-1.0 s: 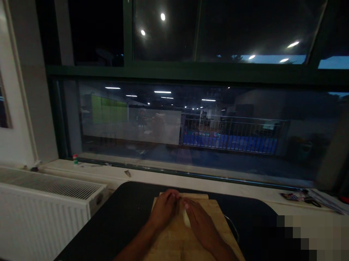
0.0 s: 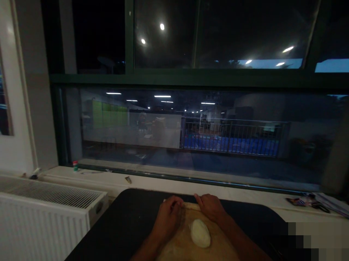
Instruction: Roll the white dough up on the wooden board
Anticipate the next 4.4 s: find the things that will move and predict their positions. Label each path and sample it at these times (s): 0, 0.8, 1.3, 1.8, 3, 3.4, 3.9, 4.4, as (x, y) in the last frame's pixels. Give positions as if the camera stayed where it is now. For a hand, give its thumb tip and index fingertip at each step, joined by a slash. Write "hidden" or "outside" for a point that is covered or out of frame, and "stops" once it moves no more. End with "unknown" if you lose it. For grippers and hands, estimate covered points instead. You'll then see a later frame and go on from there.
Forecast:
white dough: (200, 233) (200, 233) (200, 233) (200, 233) (195, 234) (194, 233) (194, 229) (194, 229)
wooden rolling pin: (190, 207) (191, 219) (193, 220) (193, 224) (194, 225) (193, 221) (192, 213) (192, 214)
left hand: (179, 202)/(184, 205) (166, 189)/(173, 191) (176, 207)/(180, 196) (181, 211)/(184, 207) (182, 213)/(184, 210) (181, 213)/(183, 209) (179, 199)/(179, 204) (180, 203)/(180, 206)
right hand: (195, 195)/(201, 206) (211, 205)/(212, 219) (206, 212)/(207, 219) (206, 213)/(205, 219) (206, 216)/(203, 218) (205, 212)/(204, 215) (199, 198)/(201, 205) (205, 203)/(204, 208)

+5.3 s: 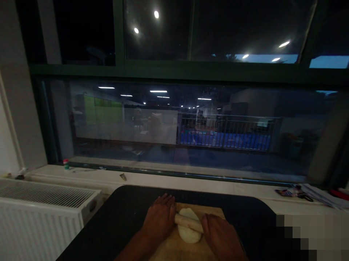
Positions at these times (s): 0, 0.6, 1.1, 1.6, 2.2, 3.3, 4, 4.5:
white dough: (189, 226) (188, 227) (188, 230) (189, 233) (190, 234) (191, 234) (190, 232) (189, 226)
wooden rolling pin: (189, 223) (185, 234) (190, 243) (189, 244) (192, 241) (193, 235) (191, 224) (189, 217)
left hand: (174, 206)/(176, 200) (170, 223)/(176, 213) (174, 222)/(178, 210) (171, 225)/(175, 212) (177, 230)/(179, 212) (178, 224)/(180, 213) (181, 214)/(180, 206) (175, 203)/(178, 200)
right hand: (207, 219)/(204, 224) (203, 227)/(203, 235) (215, 240)/(208, 240) (207, 223)/(208, 236) (211, 231)/(206, 221) (210, 224)/(204, 216) (202, 208)/(199, 206) (201, 200)/(198, 203)

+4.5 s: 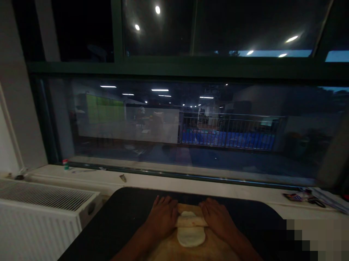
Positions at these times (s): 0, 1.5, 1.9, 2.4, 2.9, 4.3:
white dough: (191, 231) (192, 238) (192, 234) (191, 231) (191, 235) (191, 242)
wooden rolling pin: (191, 222) (196, 248) (192, 218) (192, 217) (191, 231) (190, 237)
left hand: (176, 207)/(179, 203) (177, 255)/(182, 229) (180, 205)/(182, 200) (178, 207)/(181, 200) (177, 237)/(184, 217) (177, 241)/(181, 222)
right hand: (203, 204)/(200, 207) (213, 254)/(210, 242) (203, 210)/(199, 207) (202, 210)/(200, 205) (204, 231)/(199, 220) (203, 236)/(198, 223)

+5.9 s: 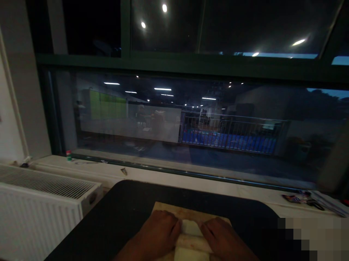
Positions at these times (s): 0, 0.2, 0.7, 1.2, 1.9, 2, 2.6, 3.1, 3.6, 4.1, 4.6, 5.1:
white dough: (192, 245) (191, 242) (186, 221) (187, 222) stops
wooden rolling pin: (193, 244) (192, 235) (186, 209) (188, 216) (189, 230) (188, 232) (187, 216) (189, 219) (190, 231) (187, 215) (187, 218) (187, 233)
wooden cutting board: (191, 245) (190, 241) (184, 226) stops
left hand: (180, 221)/(176, 234) (179, 215)/(174, 226) (173, 200)/(170, 207) (172, 205)/(175, 198) (176, 228)/(178, 209) (176, 237)/(178, 214) (176, 204)/(177, 197) (176, 208)/(178, 199) (180, 241)/(181, 217) (177, 209)/(176, 201) (178, 208)/(177, 197) (174, 235)/(178, 212)

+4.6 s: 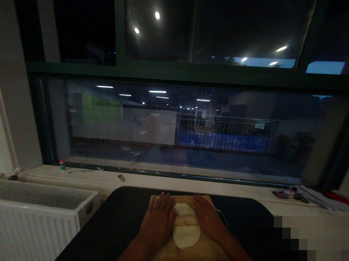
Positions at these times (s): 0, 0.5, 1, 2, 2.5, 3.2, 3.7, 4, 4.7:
wooden rolling pin: (186, 220) (186, 234) (184, 250) (186, 220) (189, 233) (185, 243) (183, 214) (182, 213) (182, 207)
left hand: (177, 211)/(176, 200) (173, 237)/(177, 215) outside/(174, 234) (180, 209)/(178, 198) (181, 228)/(181, 206) (177, 260)/(181, 227) (168, 208)/(170, 198) (168, 203)/(172, 199) (168, 195)/(171, 199)
right hand: (196, 208)/(192, 200) (199, 236)/(197, 220) (199, 260)/(192, 245) (191, 202)/(188, 196) (198, 224)/(197, 210) (197, 240)/(196, 228) (197, 201)/(195, 199) (194, 197)/(191, 198) (194, 187)/(196, 197)

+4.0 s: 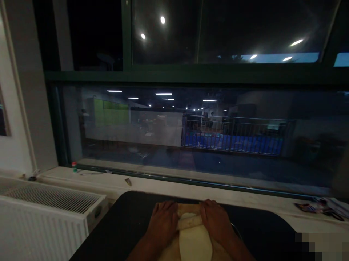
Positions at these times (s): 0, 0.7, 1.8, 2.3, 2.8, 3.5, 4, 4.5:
white dough: (195, 240) (196, 241) (191, 214) (190, 212) (192, 218) (196, 232) stops
wooden rolling pin: (190, 223) (191, 216) hidden hidden (193, 220) (197, 221) (198, 236) (192, 219)
left hand: (175, 212)/(180, 206) (176, 202)/(178, 206) (176, 203)/(180, 205) unknown
right hand: (203, 206)/(200, 206) (203, 195)/(205, 205) (206, 200)/(204, 206) (190, 196)/(189, 193) (208, 207)/(205, 207) (211, 207)/(208, 202) (216, 233)/(211, 223) (204, 199)/(202, 205)

